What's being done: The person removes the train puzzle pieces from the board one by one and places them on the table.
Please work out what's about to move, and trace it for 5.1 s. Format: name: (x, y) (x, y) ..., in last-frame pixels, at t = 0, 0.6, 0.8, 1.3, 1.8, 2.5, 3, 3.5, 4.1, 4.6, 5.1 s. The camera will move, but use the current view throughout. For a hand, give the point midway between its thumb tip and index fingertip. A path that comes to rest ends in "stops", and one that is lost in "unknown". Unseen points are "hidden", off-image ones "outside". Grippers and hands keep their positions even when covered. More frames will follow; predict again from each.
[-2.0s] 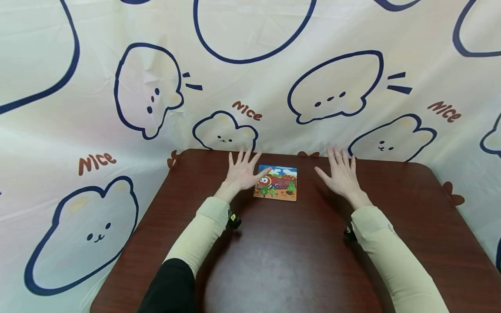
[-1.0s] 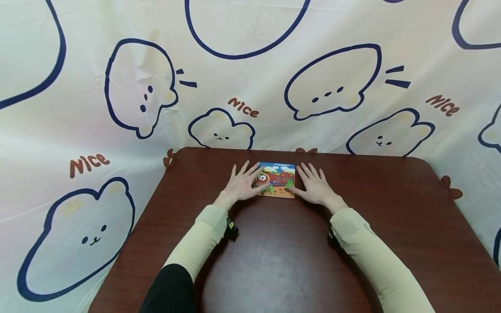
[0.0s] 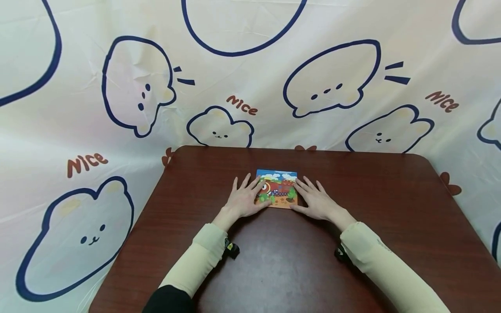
white and red-brown corner puzzle piece: (290, 179) (291, 184) (291, 184) (290, 184) (290, 184) (290, 184) (289, 183) (289, 182) (290, 182) (293, 183) (308, 183)
right hand: (287, 194) (288, 200) (288, 198) (286, 189) (283, 188) (282, 184) (282, 183) (285, 183) (285, 183) (290, 180) (305, 181)

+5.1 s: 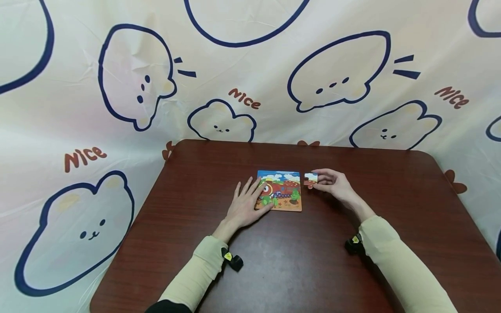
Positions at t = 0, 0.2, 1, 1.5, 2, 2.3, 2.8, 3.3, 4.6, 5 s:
white and red-brown corner puzzle piece: (311, 180) (316, 182) (335, 183) (339, 183) stops
right hand: (308, 178) (312, 180) (332, 180) (338, 182) (336, 176) (324, 173) (300, 174) (286, 174) (277, 178) (276, 175)

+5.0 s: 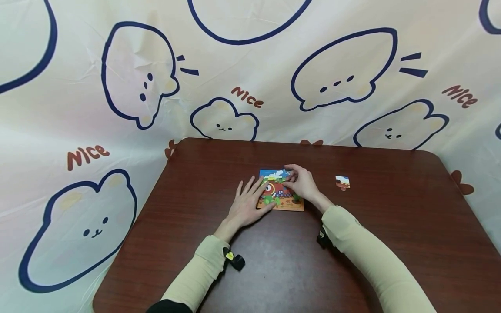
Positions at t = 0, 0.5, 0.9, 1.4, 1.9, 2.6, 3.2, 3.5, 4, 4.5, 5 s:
blue sky edge puzzle piece with two side tabs: (281, 175) (282, 175) (296, 174) (316, 175) (323, 178) stops
right hand: (278, 175) (280, 175) (296, 174) (315, 175) (322, 179) (323, 178) (310, 168) (289, 172) (267, 176) (262, 176) (260, 176)

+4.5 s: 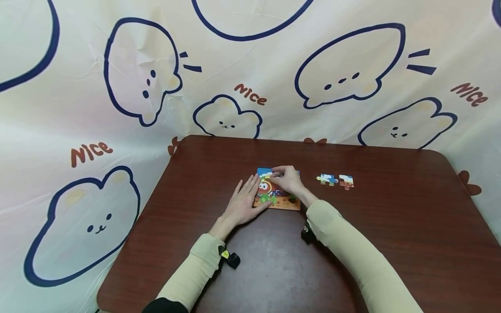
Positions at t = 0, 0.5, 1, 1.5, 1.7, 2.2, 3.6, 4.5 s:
blue and green corner puzzle piece: (265, 175) (266, 175) (266, 174) (265, 174) (268, 174) (282, 169) (310, 175) (308, 176)
right hand: (265, 174) (263, 175) (263, 174) (263, 173) (265, 172) (279, 167) (309, 174) (290, 187)

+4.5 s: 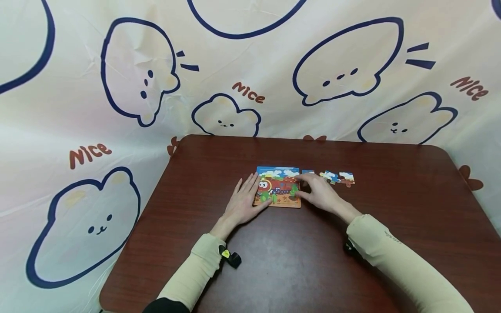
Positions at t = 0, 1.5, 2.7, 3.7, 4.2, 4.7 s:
red and green edge puzzle piece: (293, 189) (293, 190) (294, 188) (300, 187) (319, 190) (337, 194)
right hand: (290, 185) (283, 190) (286, 187) (299, 185) (318, 189) (336, 191)

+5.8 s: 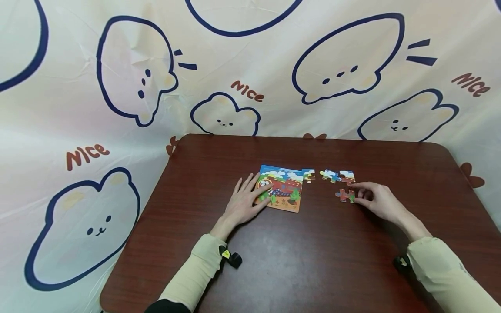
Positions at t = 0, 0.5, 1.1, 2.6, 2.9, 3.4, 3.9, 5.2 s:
red and purple center puzzle piece: (280, 189) (280, 189) (280, 189) (278, 188) (278, 187) (277, 187) (277, 187) (325, 193)
right hand: (347, 193) (337, 184) (294, 185) (277, 187) (277, 185) (274, 185) (277, 182) (322, 189)

